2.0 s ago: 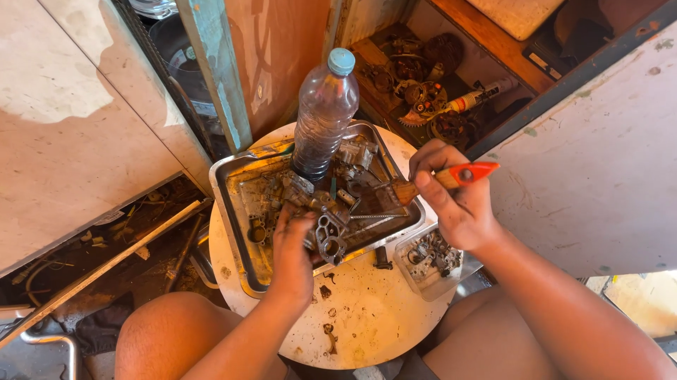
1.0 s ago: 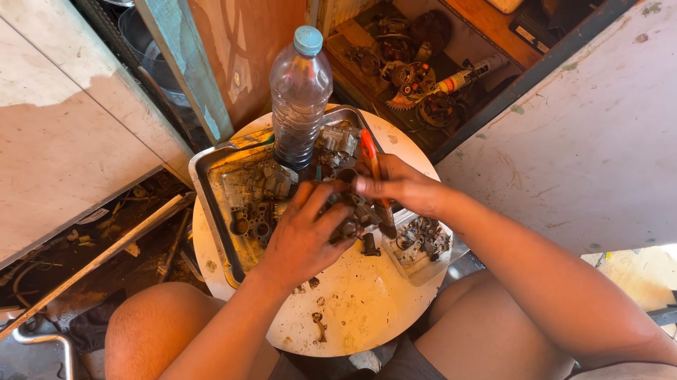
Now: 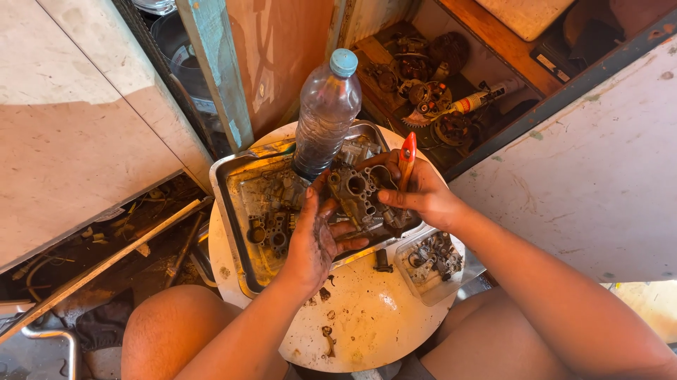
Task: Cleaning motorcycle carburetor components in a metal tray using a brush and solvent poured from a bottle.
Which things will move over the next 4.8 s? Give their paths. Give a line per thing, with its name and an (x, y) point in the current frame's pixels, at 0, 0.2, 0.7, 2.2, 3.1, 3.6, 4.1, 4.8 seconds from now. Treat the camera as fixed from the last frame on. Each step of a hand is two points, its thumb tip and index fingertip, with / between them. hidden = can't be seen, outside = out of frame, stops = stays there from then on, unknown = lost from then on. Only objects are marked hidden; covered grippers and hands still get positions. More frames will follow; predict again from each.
red-handled paintbrush: (404, 177) (402, 182) (385, 192) (428, 209) (409, 215) (398, 204) (384, 223) (409, 177)
grimy metal carburetor body: (362, 197) (360, 201) (353, 213) (338, 220) (340, 222) (343, 223) (346, 231) (325, 231)
left hand: (311, 185)/(323, 173) (311, 189)/(323, 174) (373, 243)/(341, 183) (364, 239)/(333, 195) (357, 247)/(329, 198) (355, 250)/(326, 201) (357, 252)/(332, 210) (347, 262)/(337, 221)
right hand: (372, 192)/(397, 179) (372, 195)/(396, 184) (364, 213)/(391, 194) (442, 206)/(435, 194) (412, 223)/(404, 207) (408, 186)/(397, 192) (363, 212)/(365, 214) (403, 169)/(403, 170)

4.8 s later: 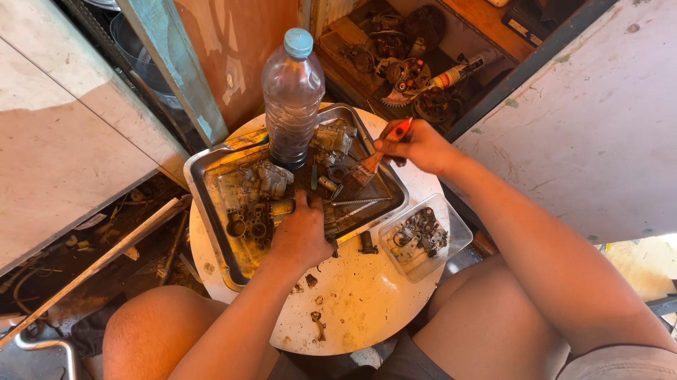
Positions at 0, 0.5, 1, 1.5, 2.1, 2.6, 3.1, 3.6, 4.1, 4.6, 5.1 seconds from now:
red-handled paintbrush: (379, 154) (387, 168) (375, 167) stops
clear plastic bottle with blue cap: (292, 100) (292, 100) (292, 103) (393, 53) (491, 176) (501, 167) (481, 166) (477, 164) (478, 165) (484, 167) (476, 176)
right hand: (377, 147)/(378, 148) (389, 161)/(398, 151) (292, 148)/(322, 81) (380, 91)/(387, 38) (470, 199)/(453, 169) (462, 193)/(458, 169) (447, 191)/(439, 160) (443, 188)/(436, 159) (444, 189)/(438, 161) (446, 192)/(441, 162) (469, 197)/(443, 167)

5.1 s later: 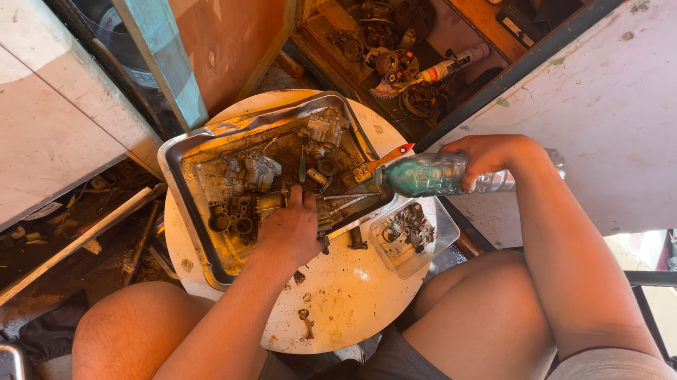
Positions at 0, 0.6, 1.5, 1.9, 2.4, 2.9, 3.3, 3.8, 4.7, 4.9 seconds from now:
clear plastic bottle with blue cap: (471, 173) (358, 72) (294, 93) stops
right hand: (464, 194)/(437, 163) (332, 116)/(347, 65) (381, 159)/(383, 146) (401, 161)/(395, 160) (392, 168)/(390, 164) (391, 162)/(387, 159) (385, 161)/(381, 158) stops

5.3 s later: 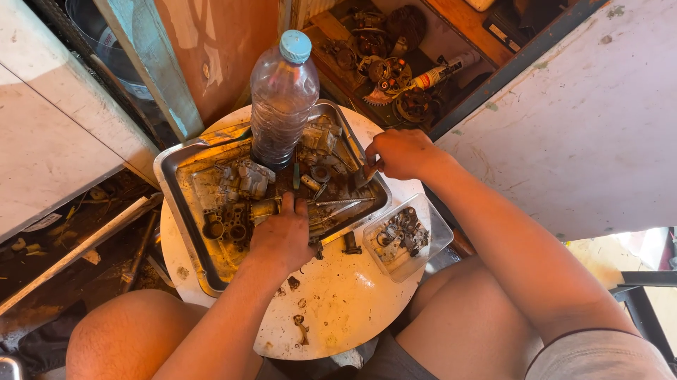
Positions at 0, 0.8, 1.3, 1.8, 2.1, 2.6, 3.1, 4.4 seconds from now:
red-handled paintbrush: (371, 169) (369, 175) (369, 161) (380, 168) (385, 160) (382, 154) (380, 156) (387, 169)
right hand: (378, 169)/(374, 167) (382, 177)/(376, 171) (384, 163)/(376, 158) (387, 161)/(383, 162) (395, 156)/(396, 158) (395, 152)/(398, 151) (390, 151)/(392, 150) (398, 170)/(390, 166)

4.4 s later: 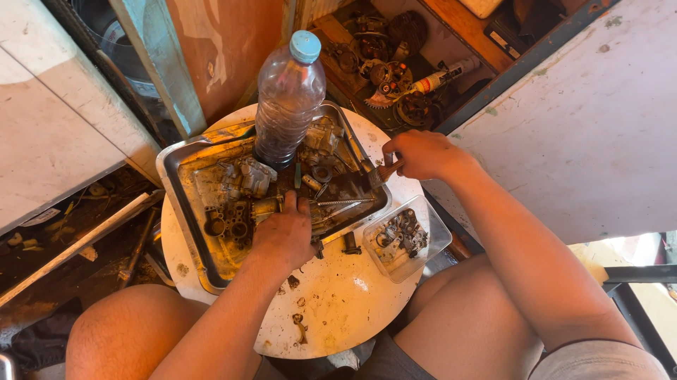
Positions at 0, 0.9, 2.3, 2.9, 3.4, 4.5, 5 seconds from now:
red-handled paintbrush: (388, 170) (384, 182) (377, 189) (373, 190) (368, 190) (368, 182) (378, 183)
right hand: (399, 171)/(391, 167) (387, 180)/(385, 181) (389, 185)/(390, 183) (385, 188)/(386, 185) (378, 190)/(380, 186) (372, 186)/(375, 175) (386, 189)/(382, 186)

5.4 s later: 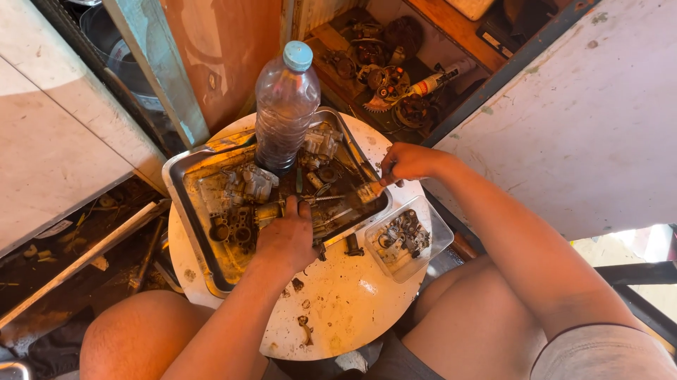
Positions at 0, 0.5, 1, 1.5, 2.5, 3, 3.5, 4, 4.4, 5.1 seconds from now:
red-handled paintbrush: (381, 184) (373, 189) (368, 193) (363, 193) (365, 187) (351, 188) (347, 190) (348, 193) (358, 195) (368, 194)
right hand: (382, 181)/(381, 180) (378, 194)/(383, 186) (378, 190)/(384, 189) (375, 191)/(380, 189) (382, 185)/(377, 182) (369, 190)/(373, 189) (365, 192)/(369, 190) (364, 193)/(367, 191) (374, 196)/(375, 194) (382, 194)/(384, 194)

